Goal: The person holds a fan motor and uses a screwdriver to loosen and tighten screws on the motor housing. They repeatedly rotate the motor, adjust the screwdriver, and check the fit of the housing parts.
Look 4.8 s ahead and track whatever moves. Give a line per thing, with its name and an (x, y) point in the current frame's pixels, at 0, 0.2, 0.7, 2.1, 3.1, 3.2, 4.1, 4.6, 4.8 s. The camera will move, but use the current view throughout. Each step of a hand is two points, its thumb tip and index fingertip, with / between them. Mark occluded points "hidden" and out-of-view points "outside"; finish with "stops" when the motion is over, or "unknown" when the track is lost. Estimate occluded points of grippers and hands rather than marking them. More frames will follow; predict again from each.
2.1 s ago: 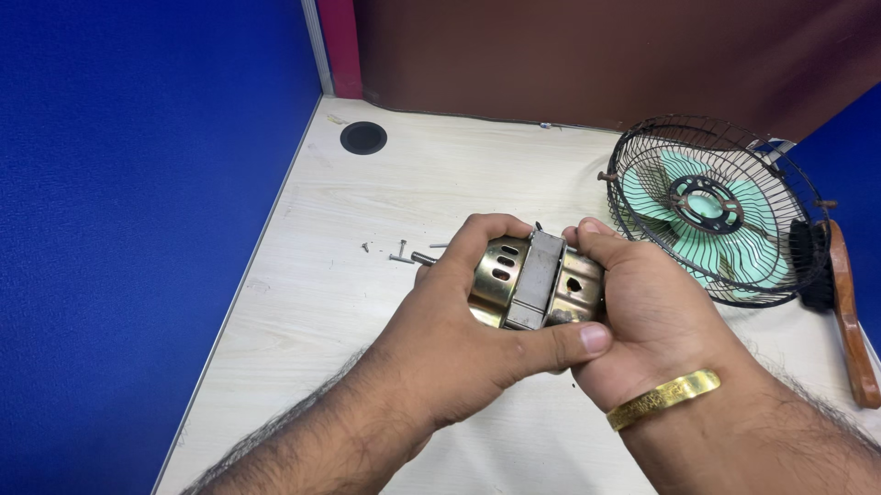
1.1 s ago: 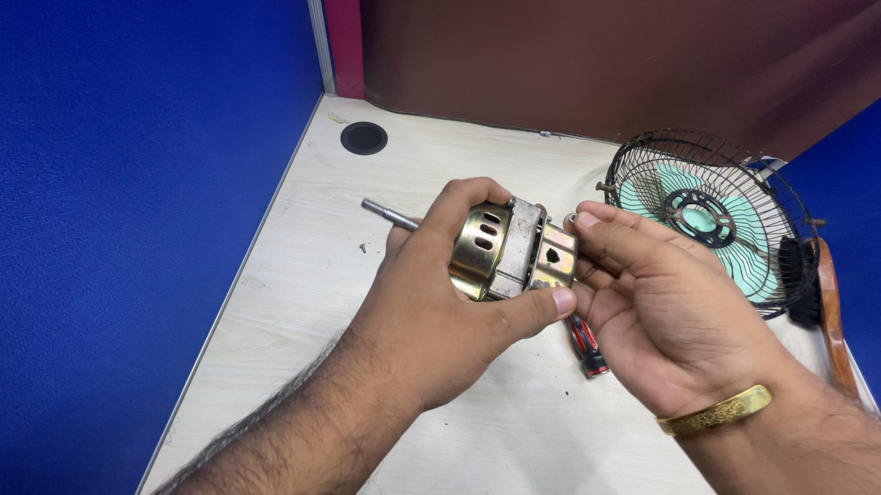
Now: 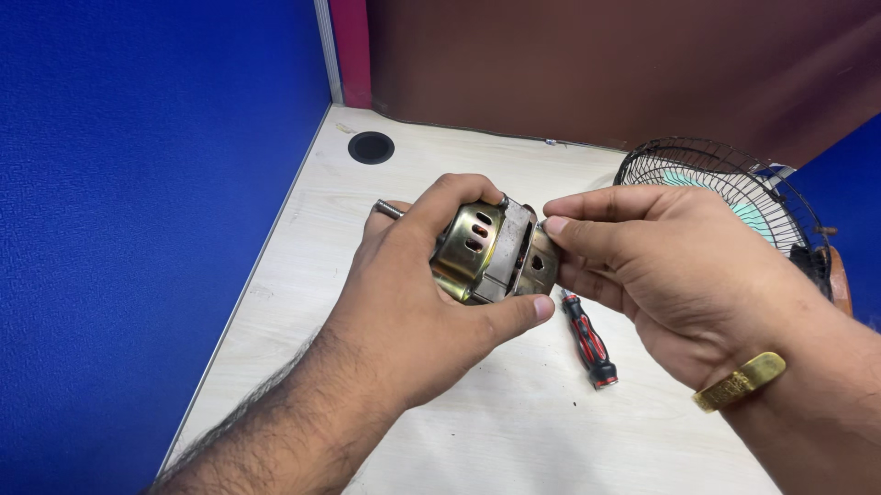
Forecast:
brass-colored metal fan motor: (494, 254) (496, 248) (501, 233) (513, 277) (511, 284) (518, 282) (527, 284) (515, 280) (519, 284)
small metal nut: (541, 226) (543, 216) (548, 196) (554, 238) (550, 237) (553, 233) stops
left hand: (553, 310)/(492, 204) (561, 299)/(497, 194) (554, 299)/(499, 180) (568, 326)/(515, 226) (583, 336)/(527, 233) (565, 347)/(512, 244) (575, 349)/(522, 241) (578, 339)/(524, 227) (578, 347)/(520, 234)
right hand: (558, 221)/(547, 219) (568, 216)/(553, 216) (569, 193)/(556, 197) (573, 224)/(572, 238) (566, 234)/(567, 250) (577, 228)/(571, 245) (581, 228)/(567, 246) (567, 232)/(577, 244) (583, 235)/(571, 248)

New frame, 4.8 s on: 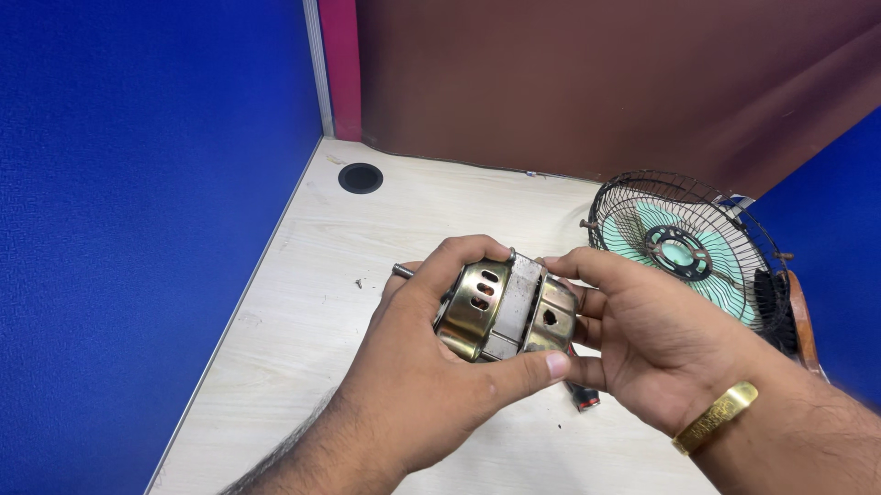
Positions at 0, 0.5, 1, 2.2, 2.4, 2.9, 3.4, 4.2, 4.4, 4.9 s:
brass-colored metal fan motor: (507, 309) (506, 312) (515, 314) (520, 324) (519, 334) (487, 385) (479, 370) (467, 374) stops
red and black screwdriver: (573, 370) (573, 370) (573, 370) (573, 370) (573, 370) (573, 370) (573, 370) (573, 370) (571, 341) (686, 369)
small metal nut: (541, 261) (540, 266) (549, 267) (554, 278) (555, 289) hidden hidden hidden hidden hidden
left hand: (561, 370)/(507, 263) (560, 373)/(510, 262) (568, 381)/(515, 264) (576, 390)/(520, 273) (573, 399)/(518, 281) (531, 446)/(500, 329) (512, 440)/(434, 274) (457, 346)/(450, 340) (458, 342)/(447, 335) (465, 346)/(447, 339)
right hand: (566, 263)/(554, 275) (555, 271)/(553, 283) (563, 266)/(559, 280) (569, 280)/(558, 299) (572, 292)/(553, 306) (551, 323)/(523, 355) (503, 371)/(492, 349) (560, 373)/(589, 343) (559, 400)/(572, 355) (722, 387)/(712, 354)

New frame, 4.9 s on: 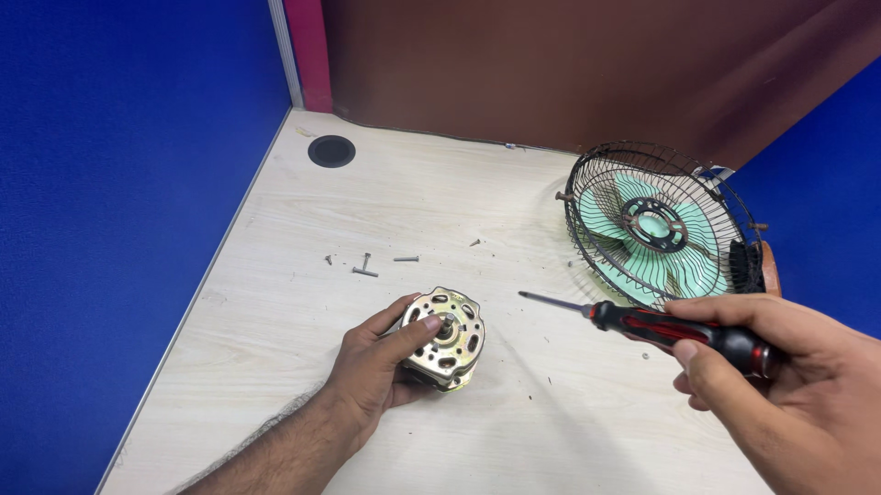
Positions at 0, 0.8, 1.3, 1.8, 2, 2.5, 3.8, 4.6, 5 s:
brass-colored metal fan motor: (442, 340) (441, 338) (441, 342) (445, 347) (442, 347) (445, 348) (445, 344) (454, 325) (455, 330)
red and black screwdriver: (626, 320) (593, 330) (616, 289) (632, 288) (623, 283) (598, 292) (581, 262) (573, 249) (589, 274)
left hand: (438, 313)/(423, 307) (434, 312)/(426, 306) (435, 317)/(425, 311) (438, 321)/(424, 312) (435, 319)/(428, 314) (438, 322)/(428, 314) (438, 318)/(430, 312) (449, 300)/(439, 296) (449, 309)/(444, 298)
right hand: (687, 344)/(679, 313) (618, 339)/(615, 314) (599, 236)/(563, 212) (579, 223)/(612, 222) (598, 234)/(596, 208) (599, 226)/(609, 217) (575, 220)/(556, 197) (590, 204)/(578, 180) (593, 210)/(586, 187)

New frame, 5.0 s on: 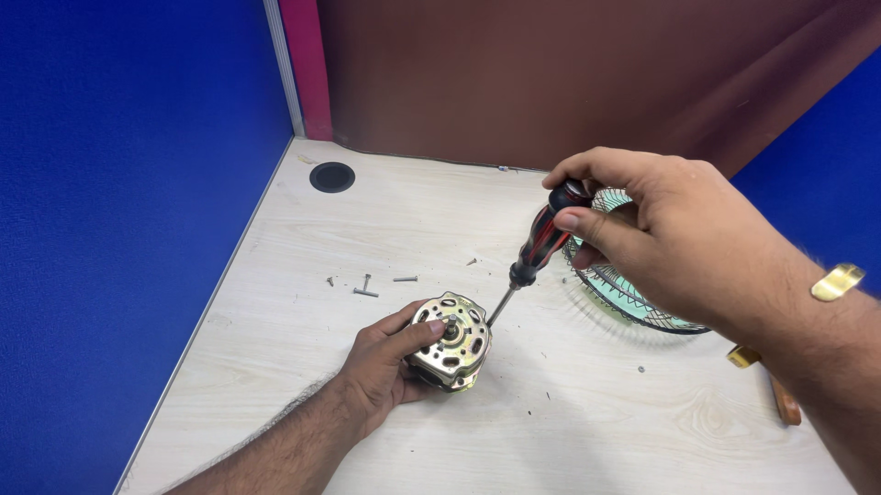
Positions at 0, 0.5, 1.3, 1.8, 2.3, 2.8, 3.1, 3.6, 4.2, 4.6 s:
red and black screwdriver: (529, 263) (528, 262) (536, 265) (530, 266) (546, 261) (551, 281) (536, 275) (537, 273) (550, 272) (553, 281)
right hand: (569, 221)/(564, 200) (563, 214)/(535, 195) (545, 222)/(573, 195) (581, 224)/(547, 206) (556, 213)/(566, 214) (573, 294)/(591, 279) (532, 280)/(575, 276) (562, 257)/(563, 247) (550, 270)/(586, 267) (556, 273)/(601, 270)

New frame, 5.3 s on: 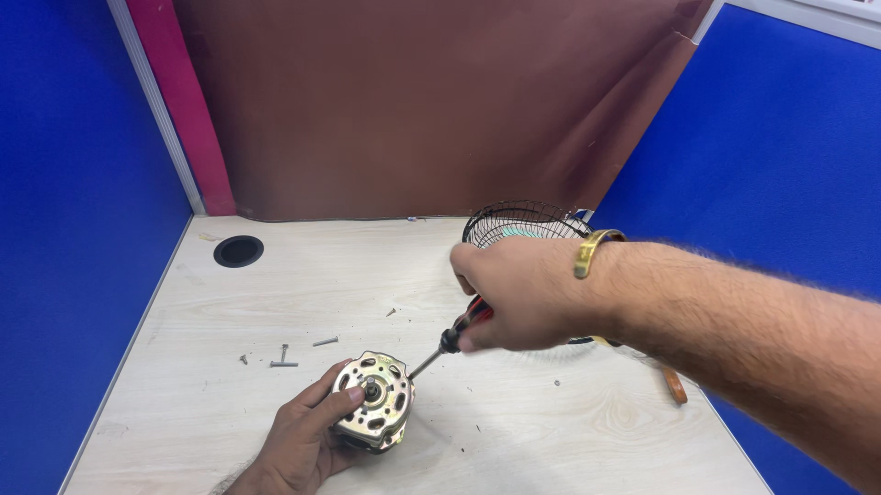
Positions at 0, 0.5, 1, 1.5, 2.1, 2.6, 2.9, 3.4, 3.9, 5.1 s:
red and black screwdriver: (461, 330) (442, 333) (447, 338) (450, 335) (431, 342) (442, 332) (445, 333) (459, 347) (464, 332) (472, 338)
left hand: (359, 381)/(358, 371) (368, 388)/(365, 372) stops
right hand: (464, 342)/(490, 303) (448, 345)/(470, 329) (452, 366)/(445, 317) (464, 354)/(479, 322) (426, 361)/(458, 339) (446, 336)/(470, 316) (442, 334)/(471, 315) (478, 374)/(480, 342) (475, 335)/(489, 329) (484, 352)/(518, 342)

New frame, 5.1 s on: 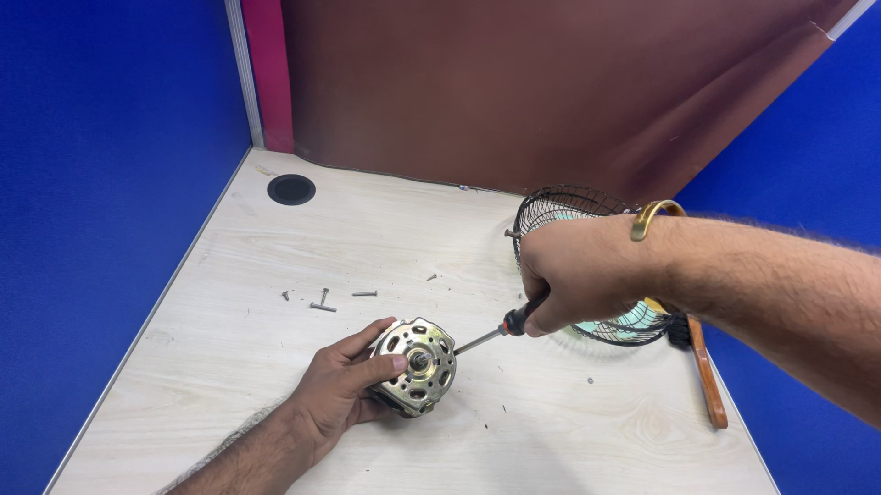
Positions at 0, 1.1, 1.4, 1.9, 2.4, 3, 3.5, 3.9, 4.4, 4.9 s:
red and black screwdriver: (523, 318) (505, 310) (512, 308) (524, 312) (522, 320) (520, 319) (523, 326) (519, 330) (515, 321) (530, 326)
right hand: (535, 333)/(571, 329) (513, 312)/(519, 310) (520, 312)/(524, 309) (533, 311)/(543, 309) (541, 339)/(545, 325) (533, 331)/(538, 313) (527, 342)/(545, 328) (532, 355)/(545, 329) (518, 338)/(537, 320) (537, 345)/(546, 325)

